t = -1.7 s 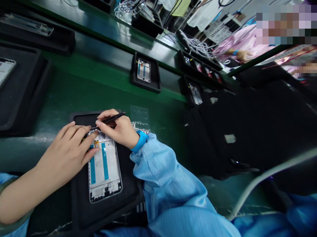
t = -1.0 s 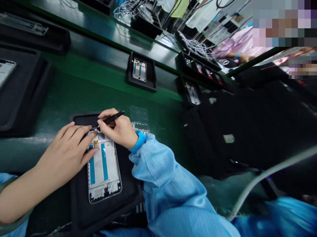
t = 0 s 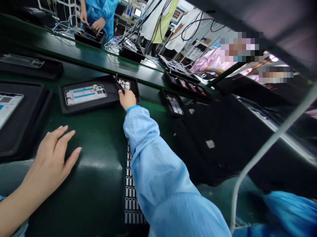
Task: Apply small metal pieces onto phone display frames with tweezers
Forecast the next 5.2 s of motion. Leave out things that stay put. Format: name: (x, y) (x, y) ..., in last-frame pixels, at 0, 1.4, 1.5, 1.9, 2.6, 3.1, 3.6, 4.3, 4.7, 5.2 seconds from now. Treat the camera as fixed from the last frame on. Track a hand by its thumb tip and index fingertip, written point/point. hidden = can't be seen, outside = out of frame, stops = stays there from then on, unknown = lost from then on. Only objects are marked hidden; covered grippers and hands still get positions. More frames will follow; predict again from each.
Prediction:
black tweezers: (120, 88) (135, 215) (150, 152) (142, 137) (141, 136) (141, 136) (142, 135) (142, 139) (127, 143) (132, 158)
black tray with phone display frame: (88, 94) (87, 85) stops
small metal piece: hidden hidden hidden hidden hidden hidden (126, 139) (107, 141) (97, 152) (99, 150)
left hand: (78, 150)/(75, 131) (87, 104)/(83, 98) (94, 108)/(92, 101) (128, 155)/(128, 146) (128, 156)/(126, 147) (128, 156)/(126, 147) (129, 155)/(126, 147) (107, 143)/(105, 142) (94, 151)/(94, 149) (98, 147)/(96, 148)
right hand: (121, 91)/(122, 93) (127, 219)/(121, 206) (149, 144)/(136, 151) (133, 133)/(136, 136) (132, 132)/(134, 135) (131, 132)/(133, 134) (133, 132)/(135, 133) (132, 139)/(128, 134) (118, 143)/(115, 136) (116, 158)/(116, 156)

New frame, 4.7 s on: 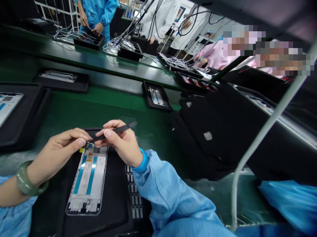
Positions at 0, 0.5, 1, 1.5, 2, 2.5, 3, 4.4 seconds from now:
black tweezers: (115, 132) (119, 145) (116, 135) (114, 139) (114, 134) (114, 136) (109, 139) (108, 131)
left hand: (85, 141)/(86, 140) (88, 137)/(89, 139) (91, 143)/(87, 143) (92, 148)/(92, 146) (84, 173)/(91, 146) (84, 183)/(91, 152) (87, 172)/(87, 156) (88, 163)/(91, 151)
right hand: (104, 130)/(105, 126) (103, 145)/(104, 143) (102, 136)/(107, 132) (97, 142)/(102, 138) (102, 132)/(106, 134) (102, 132)/(106, 135) (95, 140)/(99, 141) (94, 134)/(97, 134)

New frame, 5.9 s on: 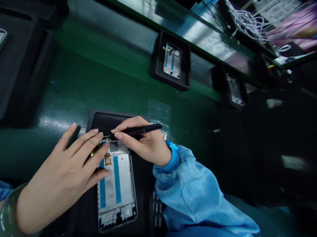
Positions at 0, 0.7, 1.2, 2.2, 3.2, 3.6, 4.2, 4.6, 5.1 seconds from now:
black tweezers: (136, 131) (149, 125) (134, 135) (132, 140) (135, 130) (137, 132) (136, 136) (134, 137) (139, 135)
left hand: (107, 166)/(109, 146) (106, 166)/(110, 143) (106, 166)/(109, 143) (108, 171)/(108, 143) (106, 170)/(109, 144) (106, 170)/(109, 144) (106, 169)/(110, 144) (102, 142)/(103, 133) (103, 137)/(104, 141)
right hand: (114, 135)/(115, 130) (123, 129)/(126, 119) (115, 138)/(115, 128) (110, 139)/(112, 136) (113, 133)/(117, 128) (115, 133)/(119, 129) (116, 136)/(117, 132) (116, 137)/(116, 134) (120, 136)/(120, 131)

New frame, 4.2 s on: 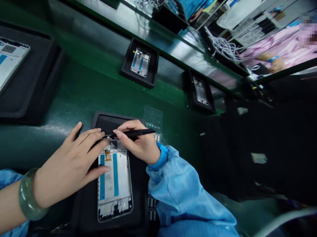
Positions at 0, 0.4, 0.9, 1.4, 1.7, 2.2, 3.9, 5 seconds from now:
black tweezers: (134, 133) (132, 134) (136, 132) (130, 131) (133, 129) (127, 128) hidden (198, 164)
black tray with phone display frame: (141, 63) (141, 63) (141, 63) (141, 63) (141, 63) (141, 63) (116, 41) (102, 180)
left hand: (107, 163)/(111, 142) (104, 138)/(105, 132) (105, 134)/(105, 139) (107, 145)/(106, 137) (107, 145)/(105, 138) (108, 145)/(107, 135) (79, 121)/(76, 101) unknown
right hand: (116, 132)/(117, 129) (117, 134)/(117, 131) (120, 132)/(120, 128) (114, 133)/(115, 127) (116, 131)/(119, 124) (112, 132)/(113, 125) (102, 58)/(107, 53) (180, 162)/(169, 163)

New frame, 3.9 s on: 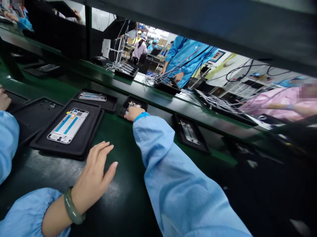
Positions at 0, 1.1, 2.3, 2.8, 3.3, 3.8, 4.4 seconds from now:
black tweezers: hidden (216, 221) (196, 201) (195, 204) (194, 207) (192, 201) (213, 206)
black tray with phone display frame: (134, 107) (131, 227) stops
clear sheet of small metal pieces: outside outside outside outside outside outside (185, 220)
right hand: (124, 116)/(127, 113) (197, 216)/(187, 217) (179, 193)/(176, 198) (180, 195)/(179, 203) (177, 197)/(178, 205) (179, 196)/(176, 198) (199, 197)/(195, 198)

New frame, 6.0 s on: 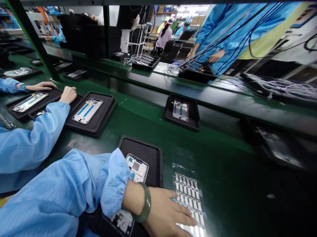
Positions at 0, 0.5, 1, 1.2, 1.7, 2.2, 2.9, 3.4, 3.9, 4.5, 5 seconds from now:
black tweezers: hidden (294, 200) (219, 192) (221, 192) (228, 191) (207, 174) (153, 156) (152, 158) (151, 158) (160, 153) (153, 157)
small metal piece: hidden hidden (193, 189) (193, 189) (198, 185) (168, 171) (133, 158) (131, 160) stops
left hand: outside outside/(189, 222) (182, 214)/(187, 200) (182, 212)/(187, 200) (183, 211)/(188, 200) (168, 174)/(154, 183) (118, 190)/(126, 166) (120, 184)/(126, 167) (121, 180)/(131, 166) (126, 181)/(131, 166) (126, 182)/(131, 164)

